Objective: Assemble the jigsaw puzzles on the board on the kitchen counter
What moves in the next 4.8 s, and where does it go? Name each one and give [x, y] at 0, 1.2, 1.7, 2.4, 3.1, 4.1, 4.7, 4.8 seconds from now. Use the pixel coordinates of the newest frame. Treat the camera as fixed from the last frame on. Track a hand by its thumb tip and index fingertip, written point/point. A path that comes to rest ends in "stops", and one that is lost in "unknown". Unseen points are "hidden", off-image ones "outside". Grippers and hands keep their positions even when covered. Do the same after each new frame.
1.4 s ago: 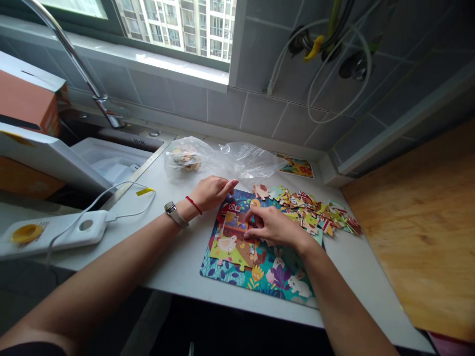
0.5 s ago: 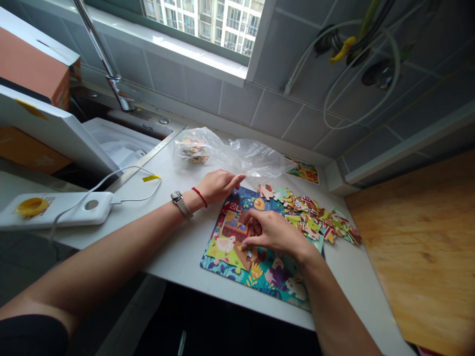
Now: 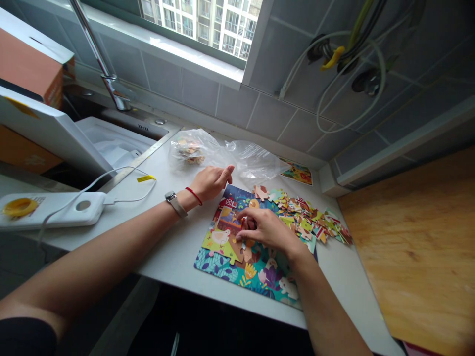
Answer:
cream and brown cow puzzle piece: [248, 224] [245, 225] [246, 224] [250, 221] [267, 236] stops
left hand: [234, 166]/[230, 186] [236, 171]/[231, 189] [239, 170]/[233, 191] [237, 172]/[232, 189] [239, 177]/[232, 191] [244, 186]/[237, 193] [245, 197]/[238, 199] [245, 197]/[238, 200]
right hand: [235, 238]/[238, 224] [229, 239]/[240, 228] [230, 238]/[243, 229] [236, 222]/[250, 227] [289, 192]/[289, 189] [264, 193]/[264, 193] [256, 196]/[257, 197] [254, 197]/[256, 198]

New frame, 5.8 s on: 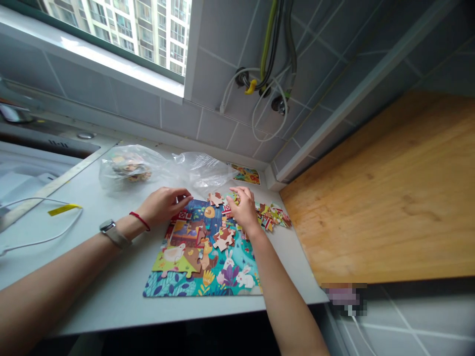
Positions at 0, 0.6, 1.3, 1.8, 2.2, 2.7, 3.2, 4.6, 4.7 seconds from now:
pink and brown corner puzzle piece: hidden hidden [183, 274] [177, 281] [179, 281] [162, 287] [153, 291] [160, 282] [160, 281]
left hand: [192, 198]/[188, 202] [190, 195]/[189, 199] [192, 197]/[191, 201] [192, 198]/[191, 202] [192, 198]/[192, 202] [192, 199]/[191, 202] [192, 199]/[191, 203] [177, 176]/[186, 194] [176, 176]/[185, 195]
right hand: [229, 197]/[230, 190] [285, 221]/[279, 218] [196, 288]/[183, 284] [189, 292]/[176, 289] [197, 288]/[179, 278] [164, 307]/[156, 291] [163, 301]/[151, 288] [173, 291]/[169, 272] [173, 292]/[169, 273]

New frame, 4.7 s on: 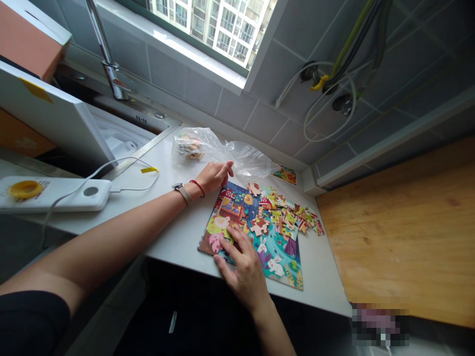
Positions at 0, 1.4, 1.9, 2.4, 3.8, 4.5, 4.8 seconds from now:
left hand: [233, 160]/[232, 179] [236, 164]/[232, 182] [231, 163]/[229, 180] [225, 186]/[218, 193] [217, 254]/[218, 238] stops
right hand: [219, 255]/[217, 239] [216, 257]/[215, 240] [247, 250]/[235, 245] [307, 238]/[301, 232] [240, 250]/[240, 256] [229, 251]/[226, 246] [228, 251]/[223, 244]

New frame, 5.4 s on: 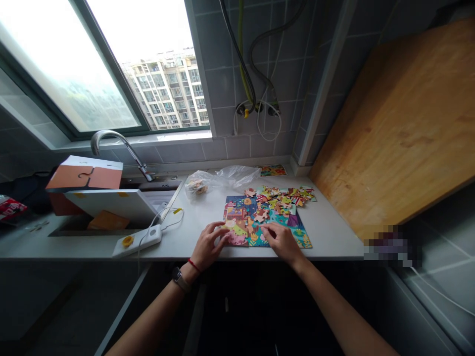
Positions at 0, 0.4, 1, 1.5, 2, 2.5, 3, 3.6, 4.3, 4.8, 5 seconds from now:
cream and brown cow puzzle piece: [261, 215] [261, 215] [261, 215] [259, 216] [298, 210] [292, 209] stops
cream and yellow puzzle piece: hidden hidden hidden hidden [256, 210] [257, 212] [257, 217] [258, 221] [254, 216] stops
left hand: [228, 235]/[231, 231] [237, 202]/[236, 208] [233, 194]/[231, 204] [233, 193]/[232, 203] [233, 194]/[233, 202] [233, 194]/[233, 202] [234, 194]/[231, 204] stops
right hand: [262, 228]/[256, 228] [282, 218]/[279, 220] [279, 220]/[277, 220] [258, 222]/[253, 209] [295, 214]/[295, 202] [261, 220]/[261, 210] [262, 224]/[264, 219] [261, 228]/[256, 212] [259, 219]/[259, 213] [259, 218]/[266, 220] [260, 221]/[264, 216]

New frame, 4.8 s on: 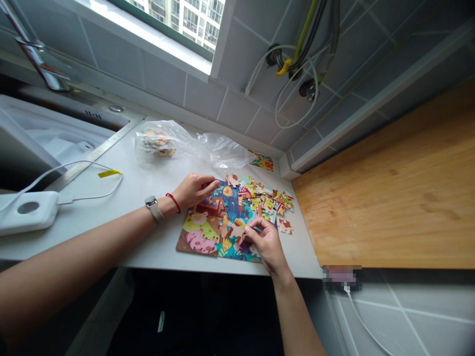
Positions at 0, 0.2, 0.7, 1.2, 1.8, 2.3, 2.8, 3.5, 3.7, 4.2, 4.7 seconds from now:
cream and yellow puzzle piece: [240, 227] [239, 229] [239, 231] [238, 233] [238, 234] [282, 230] stops
brown fence puzzle piece: hidden hidden hidden hidden hidden hidden [262, 215] [238, 240] [231, 235] [229, 232] [229, 230]
right hand: [244, 227]/[249, 228] [244, 229]/[247, 221] [241, 236]/[241, 220] [241, 236]/[239, 222] [242, 237]/[239, 224] [287, 233]/[286, 222] [257, 214]/[268, 212] [240, 246]/[236, 229] [234, 242]/[226, 225] [233, 240]/[224, 222] [234, 238]/[225, 221]

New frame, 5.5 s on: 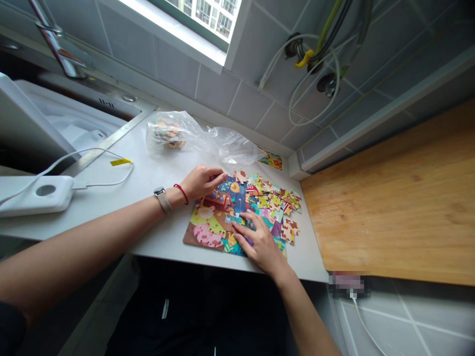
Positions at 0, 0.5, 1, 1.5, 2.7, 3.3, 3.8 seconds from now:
red barn puzzle piece: [253, 190] [253, 190] [254, 191] [235, 206] [247, 199] [244, 196] [243, 195]
left hand: [226, 176]/[216, 186] [226, 175]/[215, 186] [226, 174]/[216, 186] [226, 175]/[216, 185] [232, 185]/[226, 192] [233, 198]/[229, 204] [231, 203]/[235, 203]
right hand: [237, 234]/[231, 223] [252, 207]/[253, 193] [250, 198]/[254, 181] [233, 211]/[235, 201] [256, 195]/[254, 196] [252, 197]/[252, 197] [250, 197]/[248, 199]

